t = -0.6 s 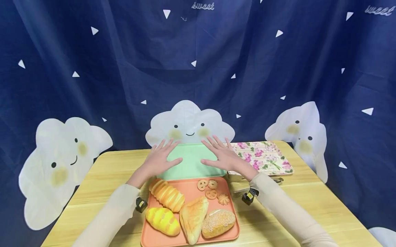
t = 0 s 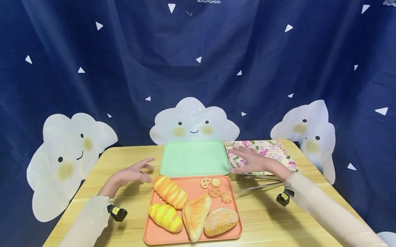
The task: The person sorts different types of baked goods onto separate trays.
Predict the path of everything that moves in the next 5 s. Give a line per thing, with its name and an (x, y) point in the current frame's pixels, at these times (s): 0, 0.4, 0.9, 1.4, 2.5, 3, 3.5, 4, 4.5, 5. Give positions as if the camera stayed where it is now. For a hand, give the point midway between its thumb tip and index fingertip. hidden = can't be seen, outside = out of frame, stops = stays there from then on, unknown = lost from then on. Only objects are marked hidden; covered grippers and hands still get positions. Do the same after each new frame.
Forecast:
metal tongs: (260, 183) (260, 183) (257, 183) (256, 179) (197, 175) (193, 179) (194, 178) (208, 157) (246, 139) (257, 145)
orange striped bread roll: (170, 191) (170, 191) (170, 191) (170, 191) (170, 191) (170, 191) (169, 191) (179, 159) (220, 136) (234, 145)
left hand: (151, 170) (153, 185) stops
right hand: (229, 160) (248, 178) (259, 185) (259, 183) (204, 181) (201, 185) (203, 185) (216, 163) (250, 144) (263, 153)

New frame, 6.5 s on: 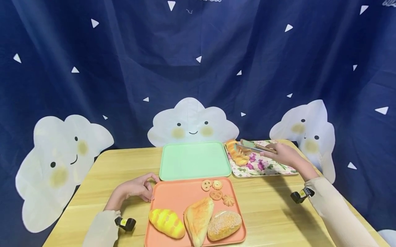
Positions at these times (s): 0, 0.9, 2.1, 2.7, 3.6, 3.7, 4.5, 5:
metal tongs: (261, 149) (222, 176) (218, 183) (215, 184) (239, 151) (244, 146) (294, 139) (303, 146)
triangular pastry: (198, 220) (198, 220) (193, 219) (193, 220) (203, 167) (208, 157) (260, 134) (270, 142)
right hand: (262, 152) (229, 175) (223, 181) (220, 180) (245, 149) (251, 145) (302, 140) (311, 150)

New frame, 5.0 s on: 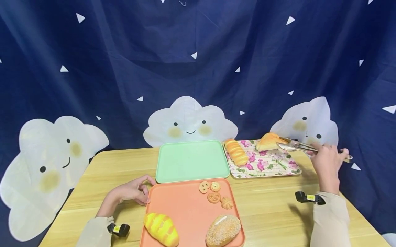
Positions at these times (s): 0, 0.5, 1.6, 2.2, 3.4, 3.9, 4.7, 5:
metal tongs: (304, 146) (302, 151) (254, 138) (201, 186) (190, 211) (198, 196) (262, 143) (276, 139)
triangular pastry: (270, 143) (268, 147) (268, 153) stops
yellow striped croissant: (161, 229) (161, 229) (161, 229) (161, 229) (161, 231) (166, 212) (226, 142) (245, 136)
right hand: (313, 150) (309, 153) (258, 141) (205, 186) (196, 215) (202, 197) (263, 146) (279, 142)

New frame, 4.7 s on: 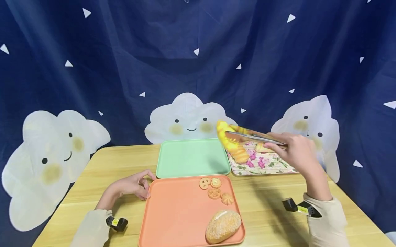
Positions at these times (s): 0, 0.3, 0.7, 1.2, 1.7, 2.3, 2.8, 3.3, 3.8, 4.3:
metal tongs: (263, 138) (277, 135) (279, 137) (277, 140) (275, 143) (273, 143) (273, 144) (273, 143) (275, 142) (254, 137)
yellow striped croissant: (227, 137) (246, 132) (251, 136) (253, 139) (250, 144) stops
right hand: (264, 141) (280, 138) (284, 140) (282, 143) (276, 146) (274, 146) (274, 146) (274, 146) (275, 144) (255, 140)

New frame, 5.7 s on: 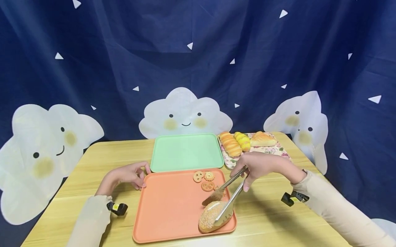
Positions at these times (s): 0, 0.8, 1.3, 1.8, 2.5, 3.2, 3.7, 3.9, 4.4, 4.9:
metal tongs: (231, 190) (222, 183) (221, 167) (254, 140) (288, 137) (286, 142) (284, 142) (285, 141) (285, 140) (292, 136)
oval sesame bread: (215, 216) (203, 202) (197, 178) (228, 147) (265, 144) (263, 151) stops
right hand: (238, 187) (226, 179) (226, 164) (258, 139) (295, 137) (290, 141) (289, 140) (289, 140) (291, 140) (296, 135)

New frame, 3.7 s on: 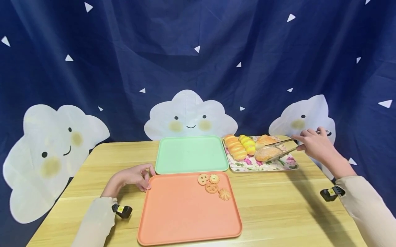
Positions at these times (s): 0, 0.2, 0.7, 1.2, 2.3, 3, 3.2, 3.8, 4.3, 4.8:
metal tongs: (291, 145) (291, 145) (292, 143) (298, 139) (234, 145) (223, 156) (222, 160) (218, 164) (215, 168) (214, 168)
right hand: (295, 144) (296, 144) (297, 143) (303, 138) (240, 143) (228, 155) (227, 159) (223, 163) (219, 167) (218, 166)

